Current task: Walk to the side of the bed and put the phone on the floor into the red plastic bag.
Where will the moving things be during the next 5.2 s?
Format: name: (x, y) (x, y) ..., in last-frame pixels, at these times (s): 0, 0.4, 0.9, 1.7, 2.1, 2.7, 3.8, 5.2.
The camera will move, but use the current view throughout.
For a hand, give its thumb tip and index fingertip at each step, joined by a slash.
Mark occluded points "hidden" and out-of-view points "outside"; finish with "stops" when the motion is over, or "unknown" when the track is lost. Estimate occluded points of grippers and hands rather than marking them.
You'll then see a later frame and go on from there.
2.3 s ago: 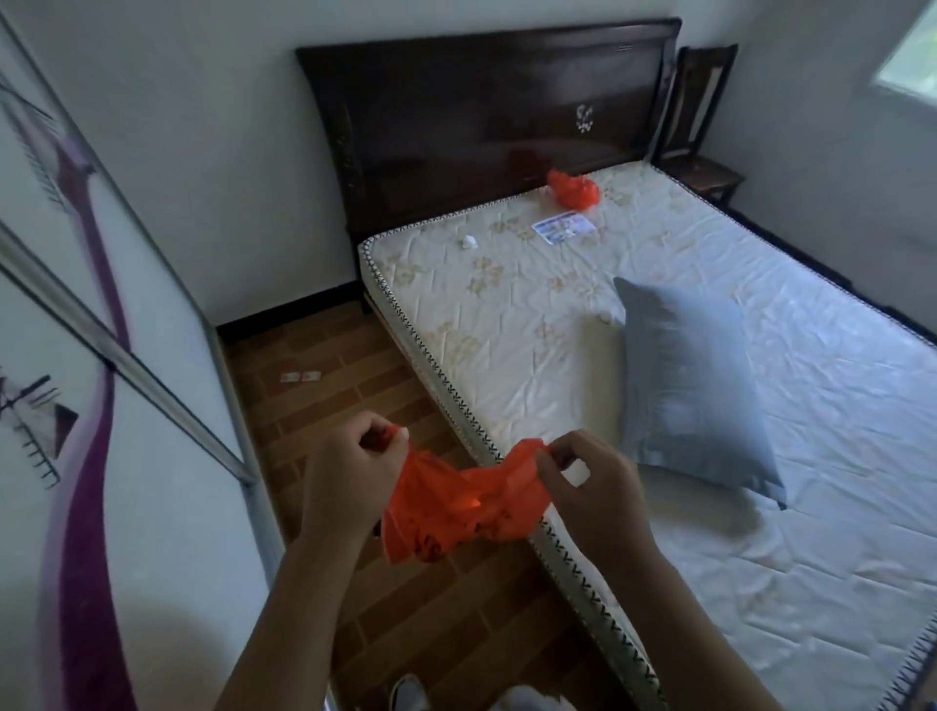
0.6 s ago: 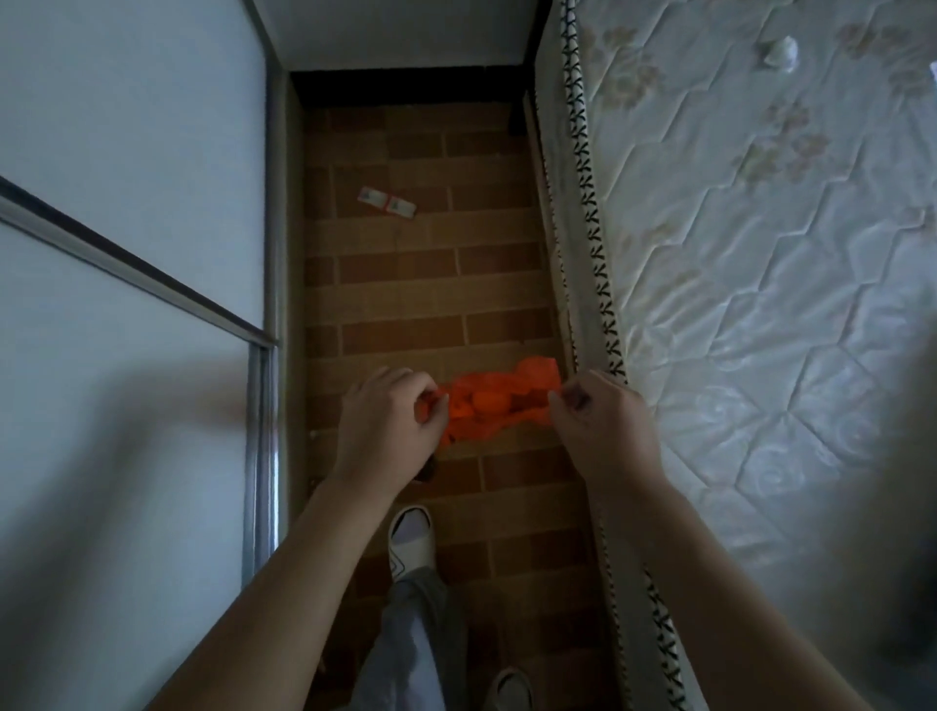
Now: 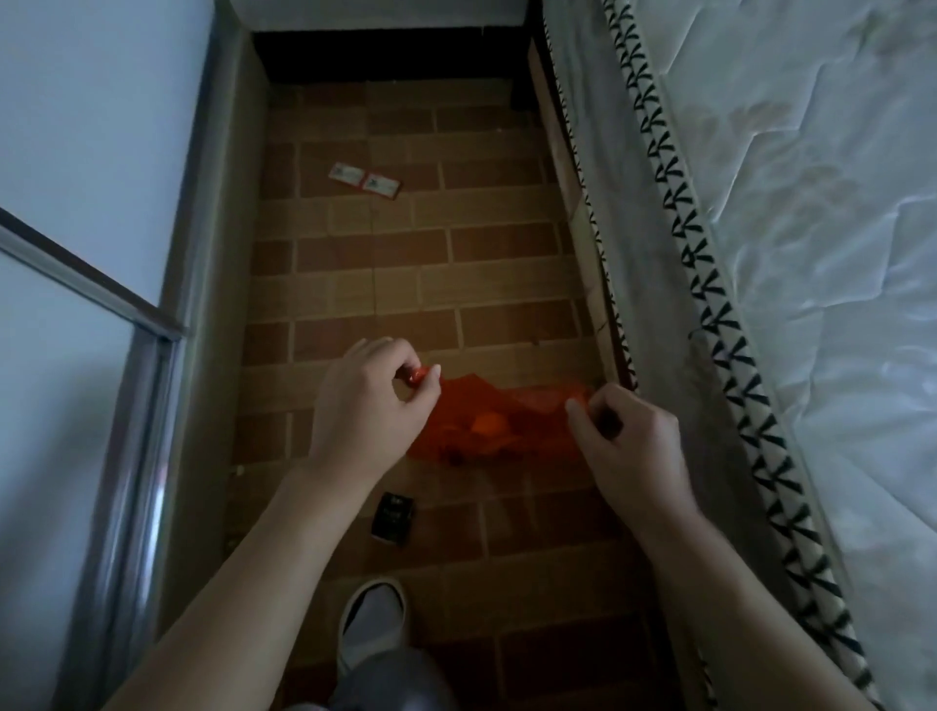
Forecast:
red plastic bag with oranges: (495, 421) (509, 452) (476, 468) (463, 440) (452, 453) (462, 431) (438, 431) (445, 440)
small black phone: (392, 519) (392, 519) (392, 519) (392, 519) (392, 519) (392, 519) (397, 509) (447, 416)
left hand: (433, 365)/(415, 383) (452, 385)/(489, 354) (438, 451)/(452, 444) (442, 418)/(445, 364) (441, 439)/(464, 419) (434, 403)/(444, 389) (421, 494)/(416, 464) (438, 435)/(451, 412)
right hand: (572, 404)/(580, 428) (586, 387)/(583, 342) (507, 466)/(497, 447) (508, 464)/(518, 391) (502, 469)/(478, 417) (523, 454)/(523, 413) (492, 459)/(486, 426) (498, 453)/(493, 428)

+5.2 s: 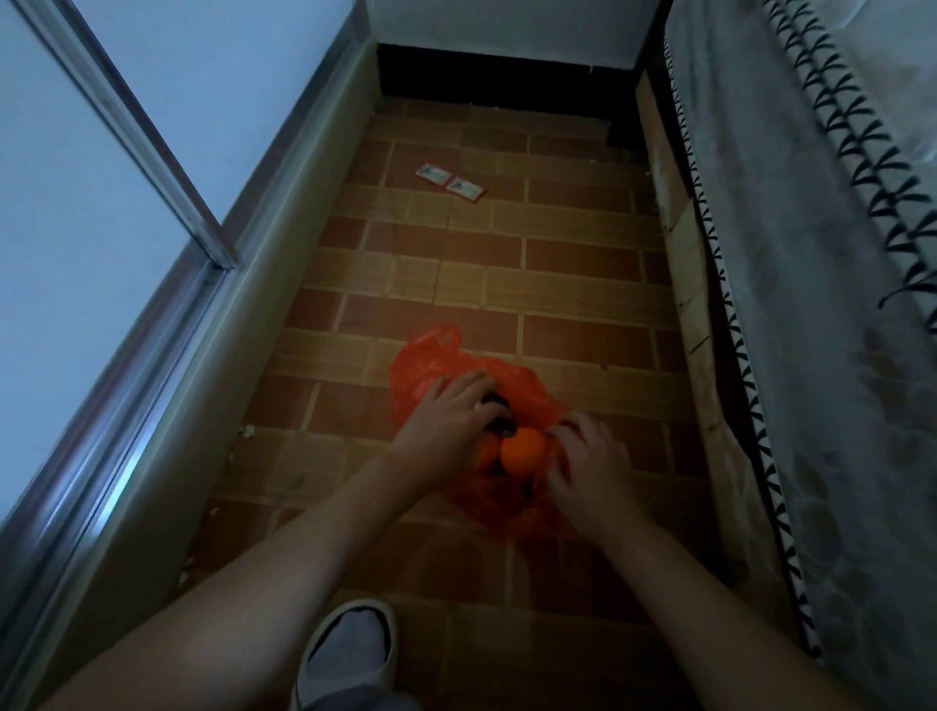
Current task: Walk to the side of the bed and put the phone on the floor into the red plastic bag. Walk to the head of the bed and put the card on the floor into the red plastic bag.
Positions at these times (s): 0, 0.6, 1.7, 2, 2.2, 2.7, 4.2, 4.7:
red plastic bag with oranges: (490, 437) (510, 435) (501, 386) (503, 333) (504, 224) hidden hidden hidden
small black phone: (496, 412) (487, 409) (477, 393) (472, 385) (475, 294) hidden hidden hidden
left hand: (484, 427)/(504, 404) (454, 380)/(450, 340) (420, 286)/(417, 285) (419, 259)/(415, 261) (375, 146)/(367, 149) unknown
right hand: (553, 464)/(550, 435) (600, 418)/(598, 428) (614, 303)/(614, 320) (617, 243)/(615, 259) (685, 140)/(678, 170) unknown

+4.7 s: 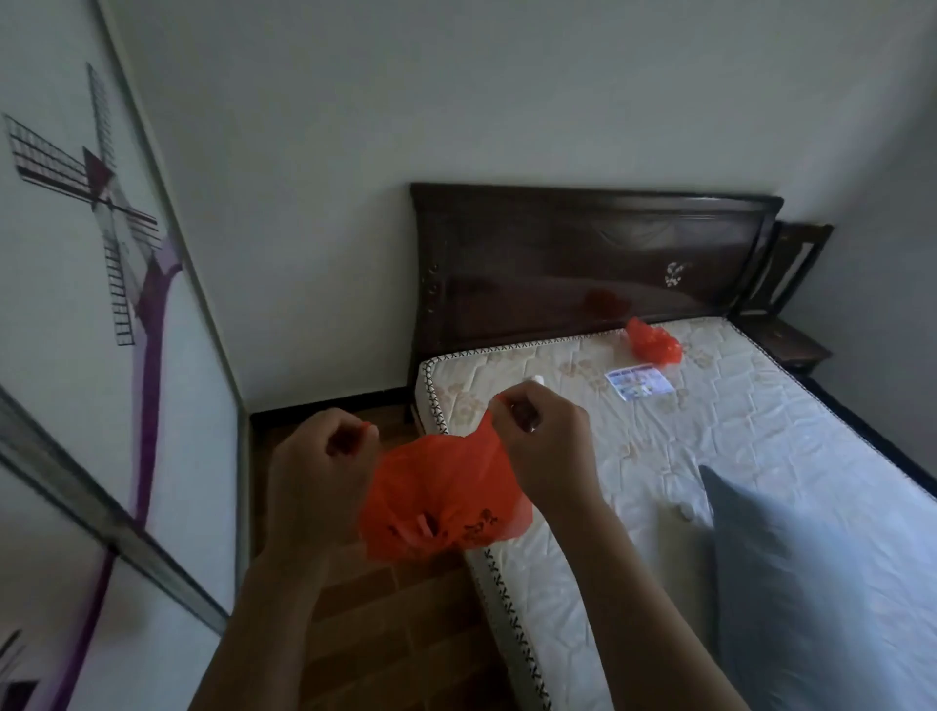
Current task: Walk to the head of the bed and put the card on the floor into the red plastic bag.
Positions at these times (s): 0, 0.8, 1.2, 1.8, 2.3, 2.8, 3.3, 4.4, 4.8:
red plastic bag with oranges: (439, 493) (327, 371) (346, 374) (342, 366) (340, 356) (350, 380) (357, 407) (349, 444) (358, 448)
small black phone: hidden hidden (340, 376) (328, 374) (324, 364) (339, 390) (350, 409) hidden hidden
left hand: (369, 429)/(367, 438) (287, 358)/(284, 361) (315, 384)/(314, 384) (309, 365)/(306, 367) (310, 357)/(307, 359) (322, 376)/(320, 378) (335, 398)/(332, 400) (344, 445)/(341, 429) (355, 441)/(353, 431)
right hand: (497, 404)/(495, 411) (353, 326)/(352, 330) (374, 361)/(375, 364) (376, 353)/(375, 354) (371, 343)/(372, 346) (378, 377)/(377, 376) (379, 403)/(379, 402) (354, 443)/(358, 436) (356, 448)/(361, 437)

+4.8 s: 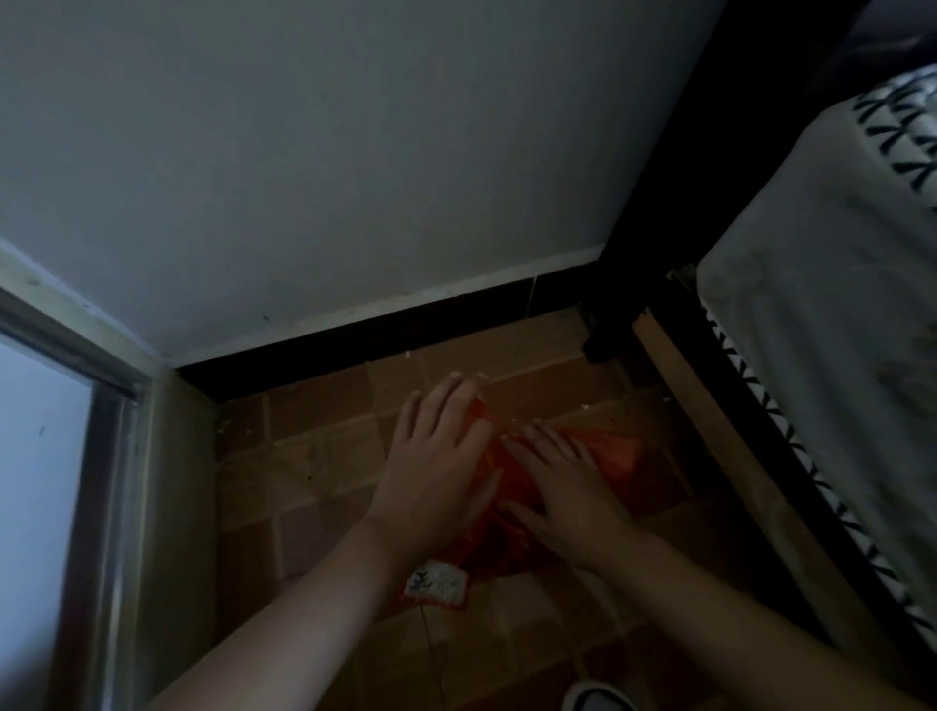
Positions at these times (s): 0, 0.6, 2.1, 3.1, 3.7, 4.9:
red plastic bag with oranges: (505, 491) (507, 495) (460, 456) (446, 451) stops
white card with red border: (430, 582) (430, 582) (430, 582) (402, 574) (425, 587) (460, 444)
left hand: (495, 473)/(483, 434) (475, 485)/(478, 432) (421, 502)/(401, 423) (392, 575)/(396, 546) (391, 592)/(403, 539) (406, 460)/(409, 451)
right hand: (503, 496)/(504, 436) (565, 536)/(530, 494) (502, 515)/(507, 403) (446, 615)/(409, 561) (442, 600)/(424, 555) (484, 438)/(481, 431)

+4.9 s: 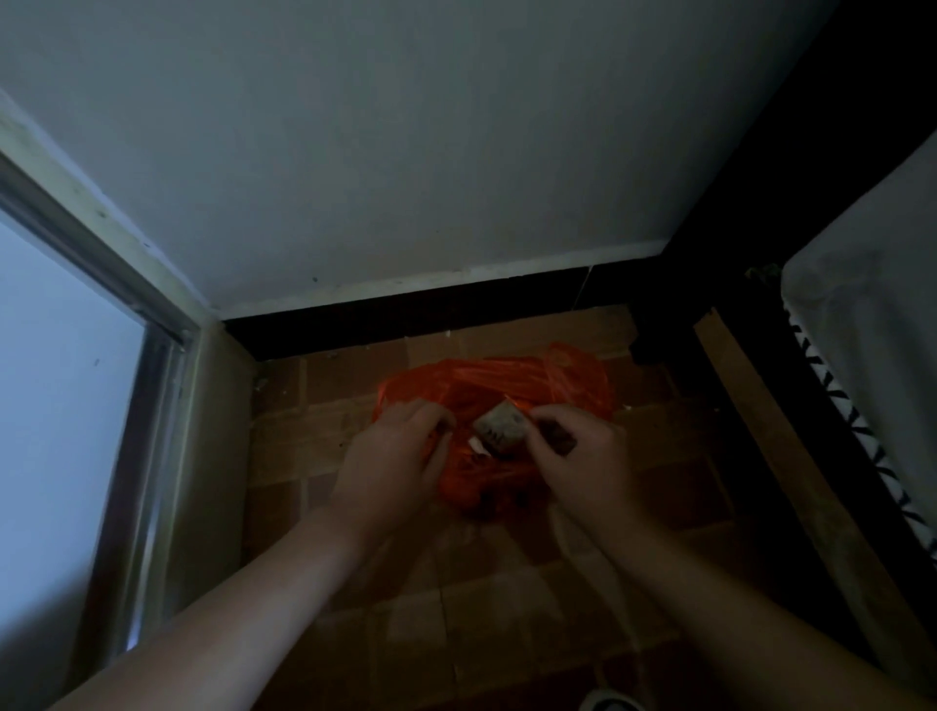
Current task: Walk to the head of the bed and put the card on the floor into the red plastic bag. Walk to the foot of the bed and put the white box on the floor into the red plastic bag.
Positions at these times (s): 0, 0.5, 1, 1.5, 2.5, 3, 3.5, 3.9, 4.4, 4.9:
red plastic bag with oranges: (495, 419) (495, 419) (487, 425) (496, 424) (609, 360) hidden hidden hidden hidden hidden
white card with red border: (501, 428) (486, 396) (486, 396) (486, 396) hidden hidden hidden hidden hidden hidden
left hand: (446, 436)/(450, 427) (412, 419)/(391, 370) (440, 414)/(413, 360) (444, 370)/(439, 372) (496, 302)/(496, 321) unknown
right hand: (530, 424)/(527, 416) (533, 432)/(530, 431) (516, 421)/(513, 374) (536, 401)/(547, 403) (669, 283)/(666, 304) unknown

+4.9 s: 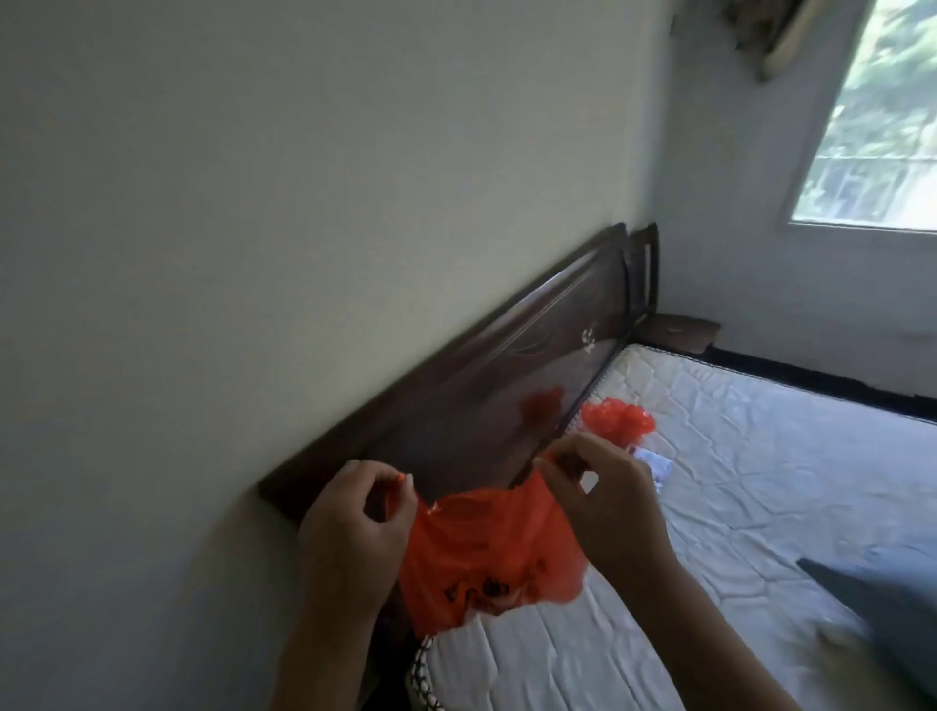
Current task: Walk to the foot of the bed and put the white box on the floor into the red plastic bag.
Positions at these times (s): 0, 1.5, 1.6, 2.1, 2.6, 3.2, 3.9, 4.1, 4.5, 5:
red plastic bag with oranges: (489, 554) outside hidden hidden hidden hidden hidden hidden hidden hidden
left hand: (404, 480)/(398, 491) outside outside unknown

